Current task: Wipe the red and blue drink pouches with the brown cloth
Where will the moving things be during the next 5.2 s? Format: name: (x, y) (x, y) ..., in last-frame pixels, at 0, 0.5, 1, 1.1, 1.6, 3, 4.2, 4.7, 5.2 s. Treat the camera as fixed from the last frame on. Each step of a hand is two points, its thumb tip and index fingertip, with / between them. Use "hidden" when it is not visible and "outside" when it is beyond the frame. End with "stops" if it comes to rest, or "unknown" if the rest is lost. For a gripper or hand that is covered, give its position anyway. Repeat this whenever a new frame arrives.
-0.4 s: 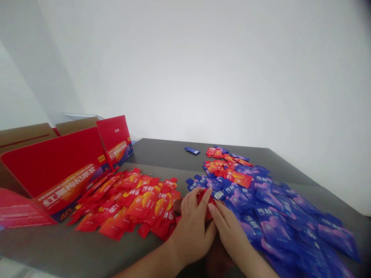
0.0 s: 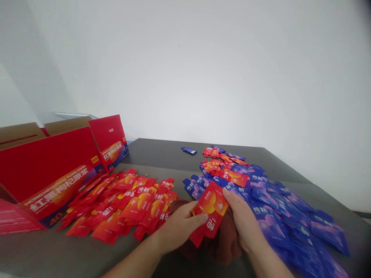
brown cloth: (223, 238) (211, 216) (220, 232) (221, 228) (229, 235) (204, 238) (219, 223) (216, 223) (214, 225)
red drink pouch: (210, 212) (209, 210) (208, 208) (206, 208) (212, 215) (137, 171) stops
left hand: (208, 212)/(213, 210) (209, 215)/(217, 209) (210, 215)/(214, 204) (209, 214)/(214, 203) (215, 222)/(218, 210) (154, 189)/(158, 176) (236, 251)/(228, 212) stops
right hand: (225, 191)/(217, 194) (207, 215)/(200, 218) (228, 195)/(224, 193) (225, 203)/(221, 200) (226, 189)/(218, 195) (211, 197)/(206, 210) (232, 176)/(238, 171) unknown

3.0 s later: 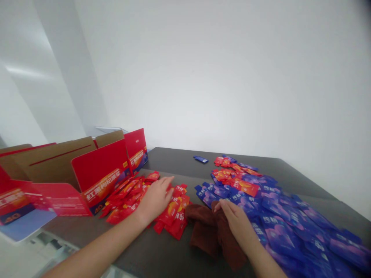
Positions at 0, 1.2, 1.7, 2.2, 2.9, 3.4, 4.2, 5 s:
brown cloth: (213, 233) (228, 226) (225, 226) (223, 228) (216, 239) (212, 229) (227, 233) (213, 226)
red drink pouch: (246, 188) (246, 186) hidden hidden (202, 190) (200, 191) (200, 194) (206, 191)
red drink pouch: hidden hidden hidden hidden (193, 184) (192, 184) (223, 211) (223, 211)
left hand: (172, 190)/(175, 180) (245, 254)/(237, 218) (248, 255)/(238, 218) (247, 255)/(238, 217) (204, 190)/(207, 184) (199, 189)/(202, 190) (200, 190)/(207, 192) (205, 196)/(207, 195)
right hand: (220, 200)/(216, 212) (244, 185)/(250, 181) unknown

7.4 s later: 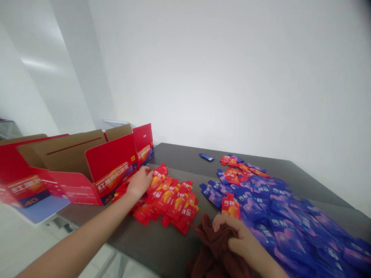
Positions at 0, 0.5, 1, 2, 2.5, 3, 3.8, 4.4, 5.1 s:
brown cloth: (217, 249) (214, 256) (222, 263) (221, 225) (225, 230) (228, 245) (223, 229) (235, 250) (225, 245)
red drink pouch: (231, 208) (231, 208) (233, 212) (223, 213) (217, 213) (230, 201) (228, 212) (226, 222) (141, 185)
left hand: (152, 173)/(153, 173) (182, 186)/(184, 179) (227, 211)/(223, 215) (222, 209)/(224, 209) (223, 210)/(228, 209) (224, 217)/(226, 219) (226, 215)/(230, 215) (231, 226)/(236, 232) (142, 191)/(144, 193)
right hand: (232, 250)/(217, 235) (234, 262)/(216, 250) (237, 274)/(217, 267) (229, 214)/(220, 205) (232, 214)/(223, 205) (233, 201)/(232, 193) (227, 220)/(222, 210) (232, 204)/(230, 202) (231, 204)/(226, 203)

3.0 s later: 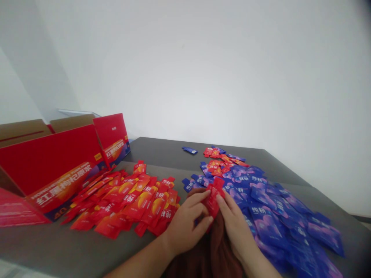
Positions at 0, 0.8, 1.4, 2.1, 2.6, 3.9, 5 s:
brown cloth: (212, 247) (206, 231) (219, 250) (208, 246) (208, 255) (221, 223) (221, 222)
red drink pouch: (213, 198) (211, 212) (209, 224) (103, 192) hidden hidden hidden
red drink pouch: hidden hidden hidden hidden hidden (213, 169) (215, 161)
left hand: (207, 216)/(210, 218) (209, 214)/(213, 213) (214, 226)/(220, 231) (108, 198)/(111, 200) (161, 219)/(173, 202) (232, 243)/(230, 209) (233, 239)/(226, 204)
right hand: (216, 197)/(215, 187) (210, 219)/(205, 209) (216, 200)/(214, 198) (214, 200)/(209, 198) (209, 205)/(203, 202) (215, 175)/(213, 167) (221, 160)/(221, 158)

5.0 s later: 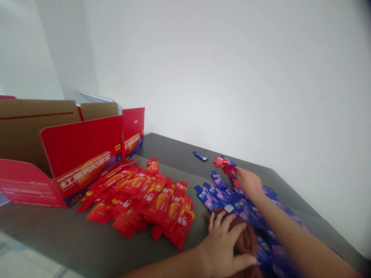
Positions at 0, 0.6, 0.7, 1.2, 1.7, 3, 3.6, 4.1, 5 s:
brown cloth: (242, 241) (231, 259) (231, 259) (222, 269) (252, 259) (225, 249) (219, 262) (222, 259) (222, 270)
red drink pouch: (230, 173) (237, 201) (238, 203) (219, 218) (218, 219) (211, 230) (211, 216) (163, 173) (155, 184)
red drink pouch: (233, 178) (243, 208) (246, 206) (241, 205) stops
left hand: (254, 261)/(245, 222) (225, 207)/(225, 204) (225, 204)/(227, 205) (214, 194)/(227, 196) (211, 193)/(224, 197) (219, 206)/(222, 218) (213, 195)/(213, 213) (159, 165)/(160, 161) (230, 196)/(228, 192)
right hand: (238, 174)/(236, 171) (251, 208)/(244, 207) (257, 205)/(251, 200) (238, 256)/(236, 231) (284, 249)/(275, 231) (233, 224)/(228, 213) (228, 250)/(219, 245) (229, 238)/(220, 231) (225, 250)/(212, 246)

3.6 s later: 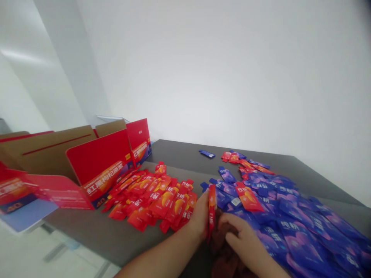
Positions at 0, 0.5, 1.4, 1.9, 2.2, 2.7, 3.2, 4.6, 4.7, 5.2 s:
brown cloth: (225, 253) (228, 250) (228, 261) (230, 264) (223, 253) (236, 219) (234, 221) (236, 214) (248, 233) (245, 252)
red drink pouch: (212, 208) (164, 173) (159, 185) stops
red drink pouch: (248, 198) (248, 198) (248, 198) (250, 194) (234, 178) (222, 183) (224, 185) (231, 222) (231, 225) (233, 232)
left hand: (213, 189)/(215, 207) (160, 167)/(162, 163) (235, 189)/(233, 185) (247, 184)/(248, 187) (233, 188)/(237, 187) (225, 216)/(229, 215) (227, 219)/(233, 215) (233, 225)/(238, 222) (235, 227)/(240, 224) (232, 241)/(241, 243)
right hand: (232, 241)/(222, 236) (233, 230)/(222, 223) (229, 241)/(215, 237) (225, 240)/(211, 236) (226, 229)/(216, 226) (235, 215)/(228, 207) (232, 214)/(224, 207) (228, 212)/(223, 205) (240, 204)/(235, 198) (242, 202)/(237, 200)

